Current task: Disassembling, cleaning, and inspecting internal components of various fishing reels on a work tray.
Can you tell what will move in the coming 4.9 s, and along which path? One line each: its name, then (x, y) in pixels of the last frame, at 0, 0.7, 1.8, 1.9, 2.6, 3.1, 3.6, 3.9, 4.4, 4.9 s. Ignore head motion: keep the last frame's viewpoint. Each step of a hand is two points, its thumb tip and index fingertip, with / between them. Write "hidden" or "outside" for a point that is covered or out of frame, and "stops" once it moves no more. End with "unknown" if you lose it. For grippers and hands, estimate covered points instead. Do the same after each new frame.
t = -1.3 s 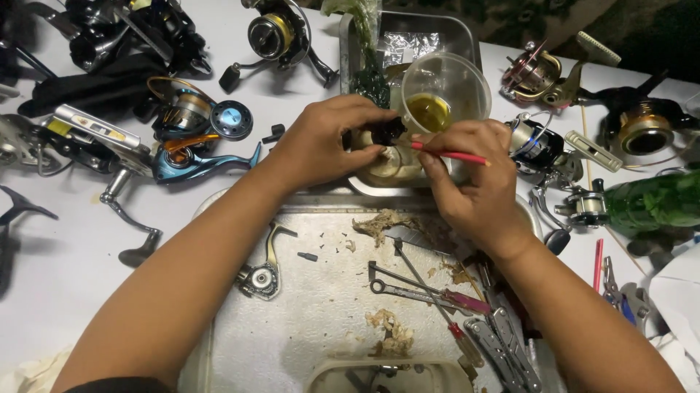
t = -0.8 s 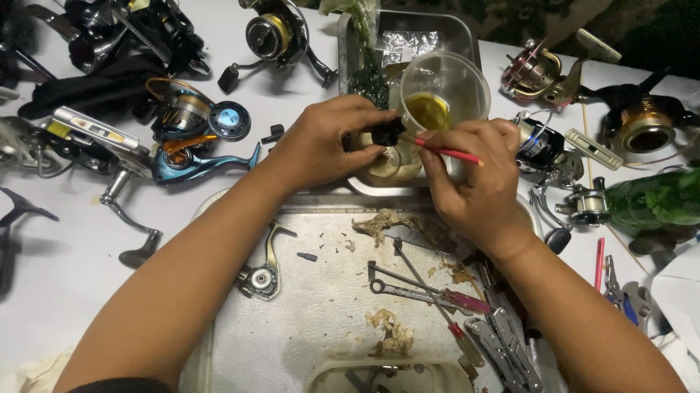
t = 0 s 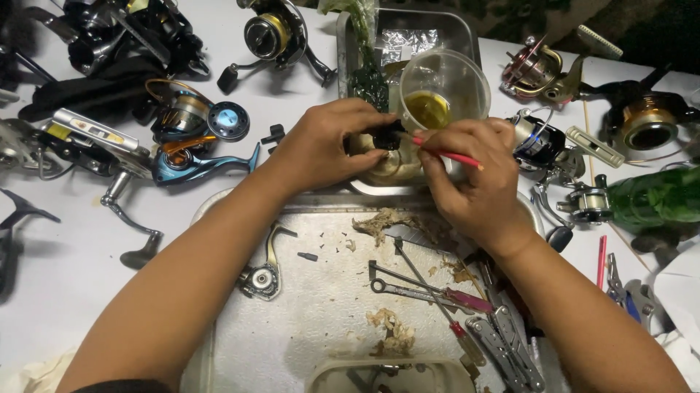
red-handled small brush: (440, 150) (433, 160) (439, 158) (445, 154) (462, 111) (488, 111) (444, 155) stops
right hand: (426, 150)/(430, 150) (411, 158)/(416, 161) (418, 155)/(424, 155) (422, 149)/(429, 150) (460, 111)/(462, 110) (485, 112)/(483, 108) (429, 156)/(429, 147) (429, 153)/(427, 145) (431, 154)/(428, 146) (433, 153)/(432, 150)

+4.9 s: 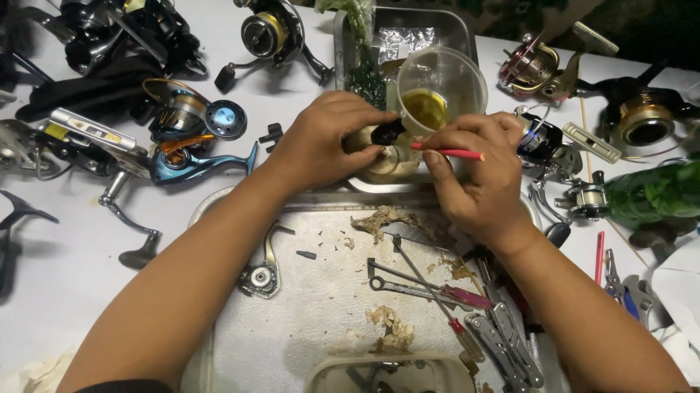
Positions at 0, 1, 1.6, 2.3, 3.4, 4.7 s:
red-handled small brush: (440, 151) (443, 158) (444, 160) (449, 149) (449, 152) (457, 147)
left hand: (380, 148)/(394, 117) (391, 140)/(399, 122) (390, 139)/(399, 123) (387, 141)/(396, 117) (383, 147)/(393, 114) (383, 152)/(391, 112)
right hand: (430, 150)/(429, 146) (432, 160)/(427, 155) (432, 158)/(426, 152) (441, 150)/(438, 143) (440, 155)/(438, 148) (447, 147)/(445, 139)

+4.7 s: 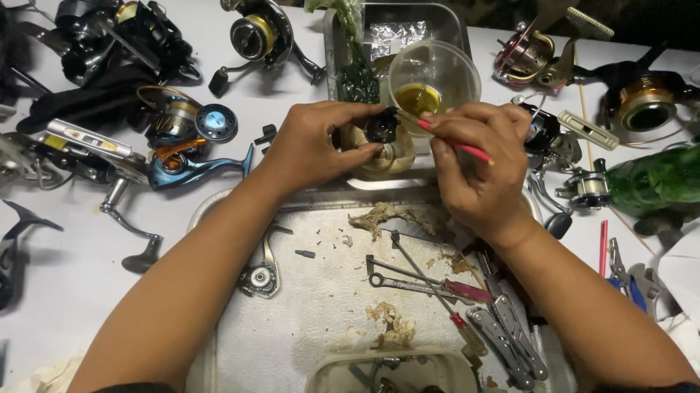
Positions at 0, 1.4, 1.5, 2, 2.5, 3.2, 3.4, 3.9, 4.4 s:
red-handled small brush: (446, 139) (438, 154) (444, 151) (452, 148) (447, 144) stops
left hand: (375, 148)/(381, 107) (378, 137)/(387, 116) (379, 134)/(388, 115) (385, 144)/(391, 125) (380, 147)/(393, 127) (385, 148)/(396, 121) (384, 148)/(391, 131) (373, 137)/(393, 121) (366, 137)/(376, 106)
right hand: (436, 140)/(434, 131) (422, 154)/(418, 150) (435, 154)/(428, 151) (444, 151)/(433, 144) (439, 144)/(431, 140) (441, 142)/(432, 140) (441, 141)/(432, 139) (443, 142)/(434, 140) (441, 147)/(431, 143)

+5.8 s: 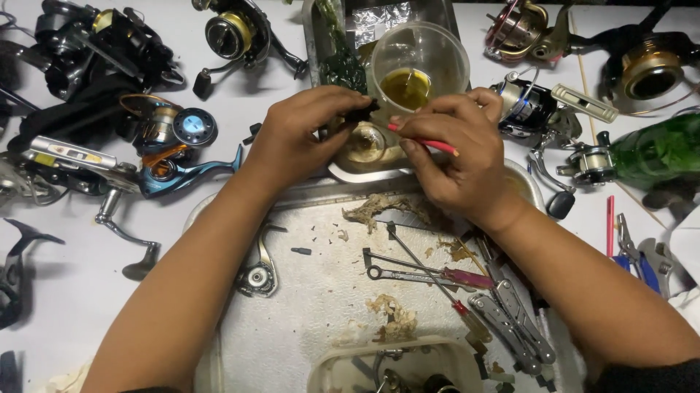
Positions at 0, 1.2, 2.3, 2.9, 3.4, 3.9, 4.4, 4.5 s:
red-handled small brush: (417, 138) (421, 126) (425, 127) (436, 129) (431, 135) (425, 130) (420, 143) (416, 139)
left hand: (357, 122)/(368, 100) (355, 127)/(357, 91) (360, 133)/(369, 105) (359, 119)/(374, 114) stops
right hand: (406, 137)/(402, 135) (420, 127)/(416, 122) (426, 130)/(423, 123) (431, 130)/(425, 122) (424, 136)/(421, 127) (422, 130)/(420, 123) (410, 142)/(409, 131) (410, 138)/(409, 130)

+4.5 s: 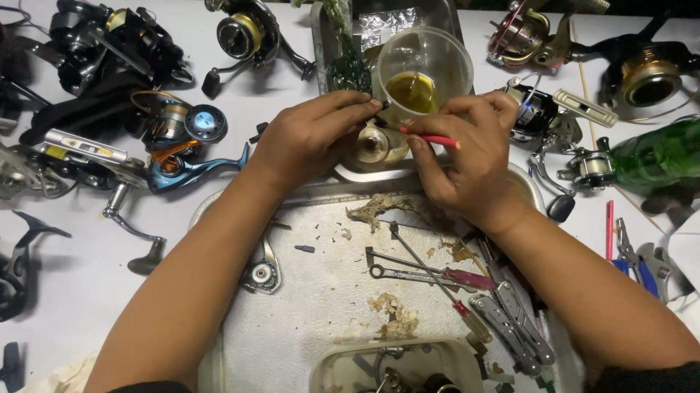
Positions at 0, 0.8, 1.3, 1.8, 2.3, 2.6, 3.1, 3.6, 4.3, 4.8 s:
red-handled small brush: (421, 135) (421, 127) (383, 165) (362, 179) stops
small round black reel part: (375, 108) (360, 105) (354, 101) (352, 103) (348, 100) (345, 97) (368, 116) (368, 122) (361, 121) (361, 112)
crumpled stained tissue: (377, 207) (377, 207) (377, 207) (365, 216) (373, 206) (443, 162) (410, 111) (377, 114) (369, 114) (377, 119)
left hand: (362, 122)/(378, 110) (360, 127)/(360, 88) (355, 122)/(352, 81) (352, 123)/(350, 83) (350, 124)/(346, 77) (344, 124)/(343, 75) (362, 142)/(363, 93) (367, 146)/(367, 91) (356, 149)/(360, 95) (361, 141)/(360, 85)
right hand: (414, 137)/(413, 130) (417, 130)/(415, 123) (391, 178)/(375, 153) (381, 232)/(367, 203) (374, 221)/(377, 209) (436, 172)/(440, 150) (411, 127)/(403, 111) (378, 113)/(378, 109) (361, 121)/(361, 117) (379, 116)/(381, 118)

